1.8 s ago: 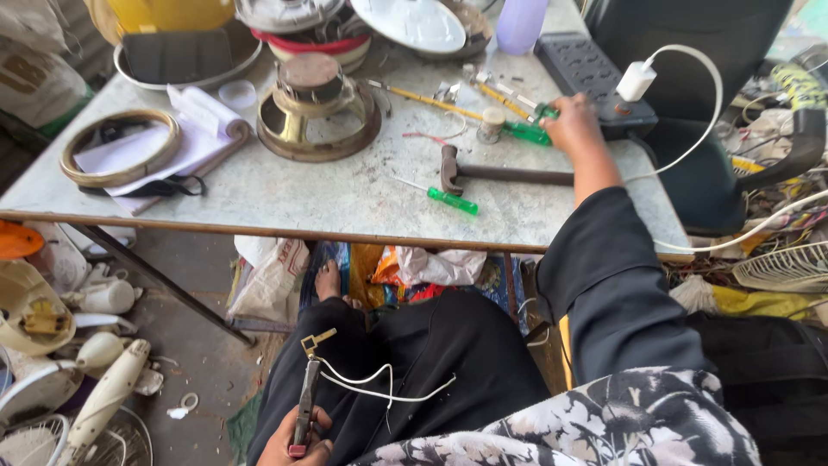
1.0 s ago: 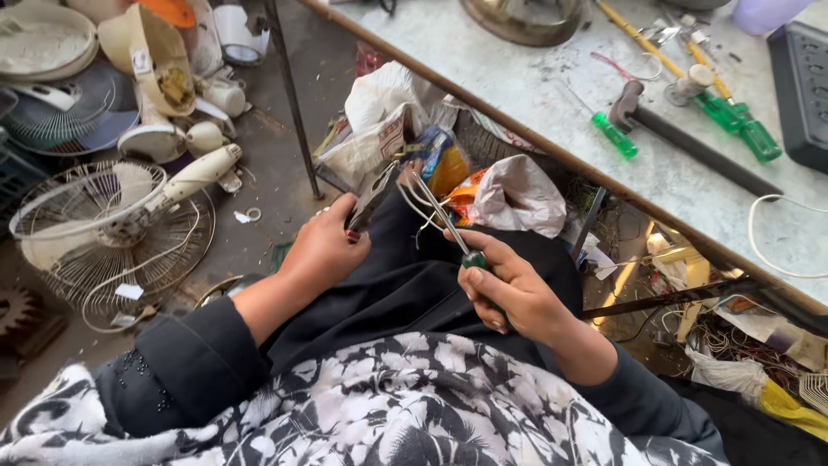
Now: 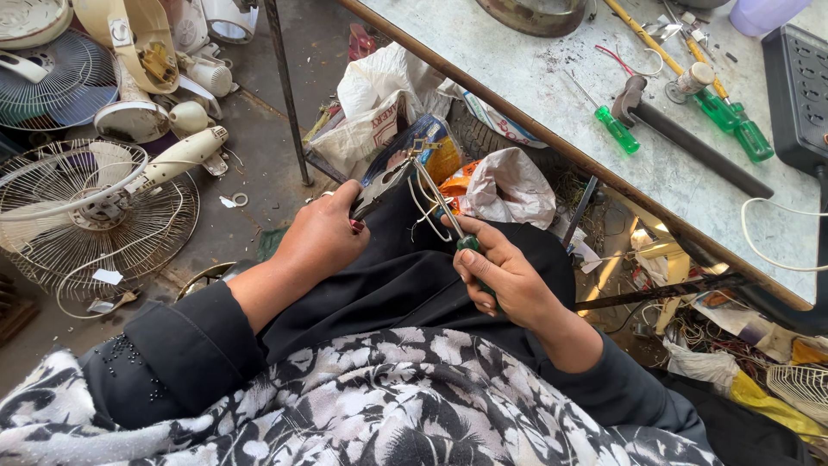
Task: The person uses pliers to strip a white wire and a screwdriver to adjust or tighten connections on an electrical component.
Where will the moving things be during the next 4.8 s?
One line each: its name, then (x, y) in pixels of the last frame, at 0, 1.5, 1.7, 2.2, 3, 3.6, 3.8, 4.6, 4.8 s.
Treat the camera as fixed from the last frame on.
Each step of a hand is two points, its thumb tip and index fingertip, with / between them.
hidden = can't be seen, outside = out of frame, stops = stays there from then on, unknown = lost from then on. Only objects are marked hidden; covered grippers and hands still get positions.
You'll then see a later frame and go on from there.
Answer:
metal pliers with red handles: (369, 198) (413, 264) (413, 263) (411, 262) (404, 236) (393, 222) (391, 225) (386, 217) (385, 217)
long screwdriver with dark green handle: (461, 236) (506, 205) (506, 205) (504, 207) (504, 229) (484, 264) stops
brass terminal with white wire: (419, 186) (457, 257) (458, 258) (456, 258) (450, 229) (440, 210) stops
left hand: (359, 224)/(356, 196) (390, 291)/(418, 238) (391, 291)/(419, 237) (390, 290)/(413, 236) (396, 265)/(390, 246) (385, 248)/(376, 234) (384, 250)/(376, 232) (373, 239)/(367, 218) (375, 240)/(369, 218)
right hand: (468, 254)/(447, 222) (482, 223)/(493, 207) (481, 222)/(491, 205) (478, 224)/(487, 205) (500, 239)/(489, 216) (496, 282)/(473, 258) (495, 278)/(471, 257) (500, 280)/(471, 264) (502, 280)/(472, 262)

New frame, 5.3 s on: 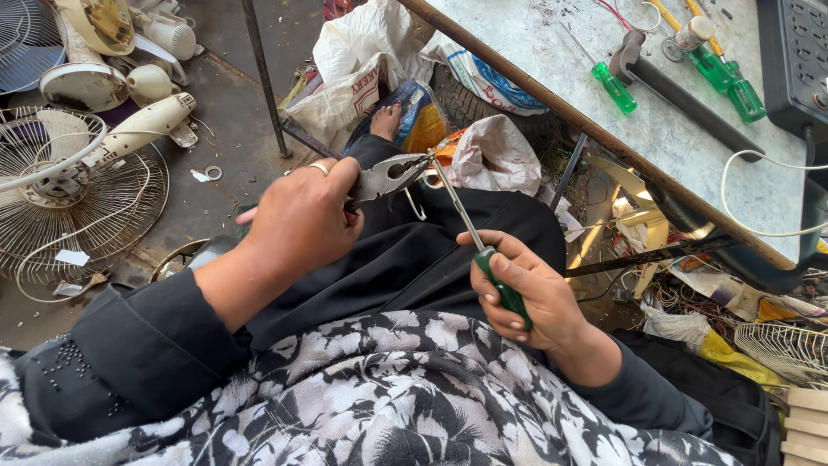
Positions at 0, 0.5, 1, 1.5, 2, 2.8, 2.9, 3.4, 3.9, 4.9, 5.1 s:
metal pliers with red handles: (367, 185) (372, 194) (372, 233) (365, 247) (367, 252) (366, 231) (369, 228) (417, 284) (426, 272) (444, 265) (446, 265)
long screwdriver with dark green handle: (479, 245) (472, 240) (476, 261) (451, 267) (456, 271) (463, 258) (478, 266) (469, 255) (524, 218) (545, 215) (545, 219)
brass terminal with white wire: (427, 176) (435, 172) (441, 217) (429, 234) (428, 236) (427, 207) (436, 199) (463, 275) (486, 268) (479, 260) (481, 263)
left hand: (353, 212)/(341, 185) (360, 223)/(352, 198) (360, 256)/(355, 240) (354, 268)/(350, 252) (353, 270)/(355, 258) (355, 250)/(351, 238) (362, 243)/(361, 229) (403, 300)/(401, 284) (406, 291)/(421, 264) (425, 295)/(453, 253) (426, 296)/(454, 257)
right hand: (501, 254)/(466, 240) (482, 251)/(454, 226) (477, 270)/(461, 253) (452, 287)/(447, 256) (462, 279)/(448, 248) (466, 275)/(460, 245) (482, 286)/(480, 259) (464, 274)/(461, 252) (503, 232)/(500, 230) (526, 222)/(517, 218) (522, 226)/(514, 222)

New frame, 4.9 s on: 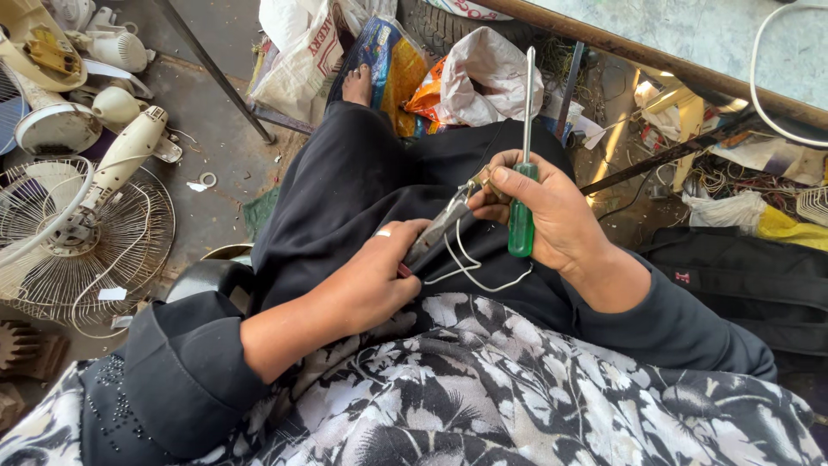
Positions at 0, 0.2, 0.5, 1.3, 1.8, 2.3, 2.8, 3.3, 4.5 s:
metal pliers with red handles: (427, 239) (429, 240) (429, 239) (429, 242) (430, 240) (424, 244) (369, 191) (354, 184) (380, 91)
long screwdriver with dark green handle: (525, 155) (526, 160) (527, 165) (528, 166) (528, 170) (521, 175) (500, 186) (464, 214) (530, 174)
brass terminal with white wire: (463, 225) (466, 228) (466, 228) (465, 230) (465, 233) (460, 234) (408, 191) (395, 177) (472, 59)
left hand: (414, 277)/(435, 224) (415, 279)/(437, 228) (413, 280)/(435, 229) (416, 280)/(432, 230) (420, 279)/(433, 236) (425, 277)/(414, 267) (383, 223)/(364, 203) (353, 209)/(344, 194) (358, 114)/(348, 94)
right hand: (505, 169)/(495, 167) (501, 176)/(493, 173) (501, 180)/(493, 175) (502, 183)/(496, 176) (500, 186)/(495, 179) (495, 187)/(488, 180) (489, 222)/(483, 187) (472, 238)/(451, 209) (515, 211)/(515, 138)

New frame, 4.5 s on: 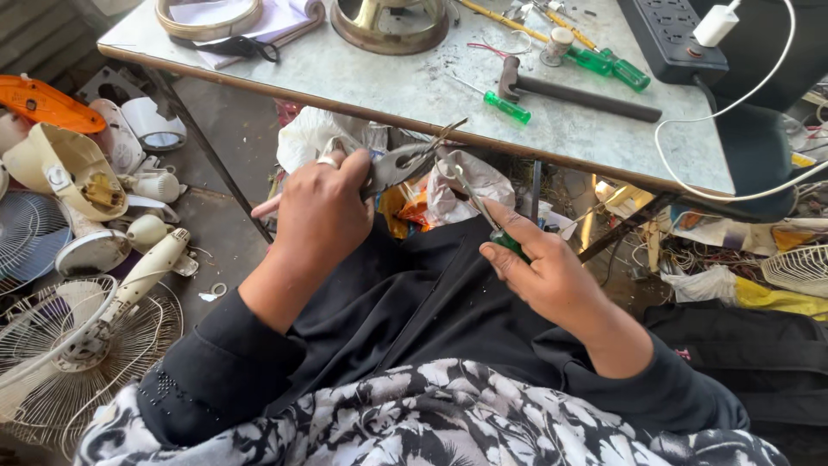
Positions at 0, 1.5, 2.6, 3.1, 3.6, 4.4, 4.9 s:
metal pliers with red handles: (380, 173) (434, 255) (433, 258) (429, 242) (436, 258) (432, 265) (433, 285)
long screwdriver with dark green handle: (494, 225) (520, 192) (527, 189) (506, 204) (505, 206) (486, 227) (480, 255)
brass terminal with white wire: (444, 149) (485, 258) (484, 256) (472, 242) (477, 252) (494, 271) (497, 287)
left hand: (365, 190)/(358, 176) (416, 282)/(436, 239) (432, 291)/(424, 266) (430, 274)/(429, 259) (429, 294)/(448, 239) (412, 294)/(453, 244) (407, 307)/(451, 266)
right hand: (486, 253)/(481, 200) (502, 220)/(506, 202) (506, 216)/(514, 200) (484, 229)/(487, 213) (487, 228)/(487, 215) (486, 258)/(478, 246) (492, 283)/(481, 270)

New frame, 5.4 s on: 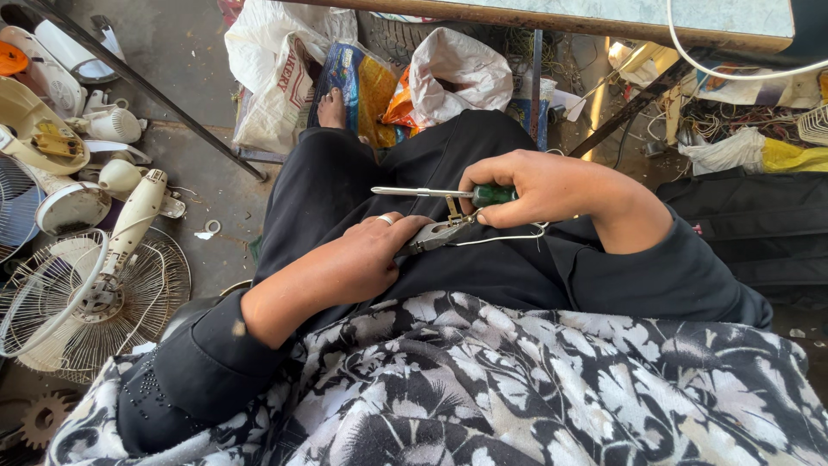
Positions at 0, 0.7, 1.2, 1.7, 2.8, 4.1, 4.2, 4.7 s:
metal pliers with red handles: (419, 239) (418, 234) (395, 214) (400, 215) (334, 142) (337, 164) (345, 167) (355, 195)
long screwdriver with dark green handle: (466, 194) (463, 190) (459, 156) (469, 163) (450, 169) (445, 173) (449, 180) (441, 198)
brass terminal with white wire: (489, 229) (490, 227) (466, 189) (460, 186) (404, 60) (402, 114) (409, 112) (400, 148)
left hand: (393, 266)/(429, 221) (401, 256)/(422, 218) (399, 240)/(384, 221) (393, 246)/(390, 222) (338, 170)/(320, 153) (323, 181)/(321, 171) (332, 192)/(331, 177) (347, 215)/(344, 204)
right hand: (485, 220)/(470, 212) (484, 221)/(467, 208) (467, 191)/(457, 170) (476, 188)/(464, 169) (458, 188)/(434, 165) (455, 199)/(445, 158) (454, 198)/(445, 161) (437, 202)/(423, 192)

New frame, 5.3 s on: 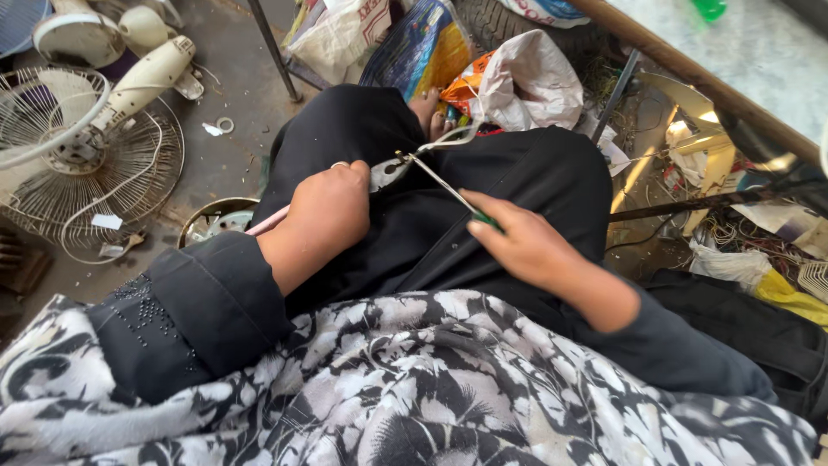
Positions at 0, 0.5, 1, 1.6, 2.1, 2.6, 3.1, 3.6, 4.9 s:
metal pliers with red handles: (370, 180) (370, 184) (374, 190) (378, 181) (381, 180) (378, 175) (379, 178) (436, 200) (444, 198)
long screwdriver with dark green handle: (472, 210) (471, 209) (476, 217) (483, 206) (477, 211) (465, 197) (491, 200) (510, 170) (540, 155)
brass terminal with white wire: (435, 144) (437, 140) (440, 148) (438, 143) (439, 140) (412, 132) (416, 130) (495, 149) (547, 153)
left hand: (353, 196)/(353, 184) (348, 205)/(348, 195) (354, 208)/(356, 195) (357, 200)/(357, 189) (359, 205)/(363, 184) (357, 201)/(361, 181) (357, 205)/(362, 183) (412, 214)/(434, 189) (430, 224)/(452, 178)
right hand: (475, 226)/(464, 191) (469, 230)/(453, 196) (472, 228)/(463, 192) (482, 229)/(478, 182) (477, 230)/(465, 203) (464, 222)/(457, 183) (489, 225)/(492, 202) (484, 187)/(482, 172) (513, 169)/(506, 166)

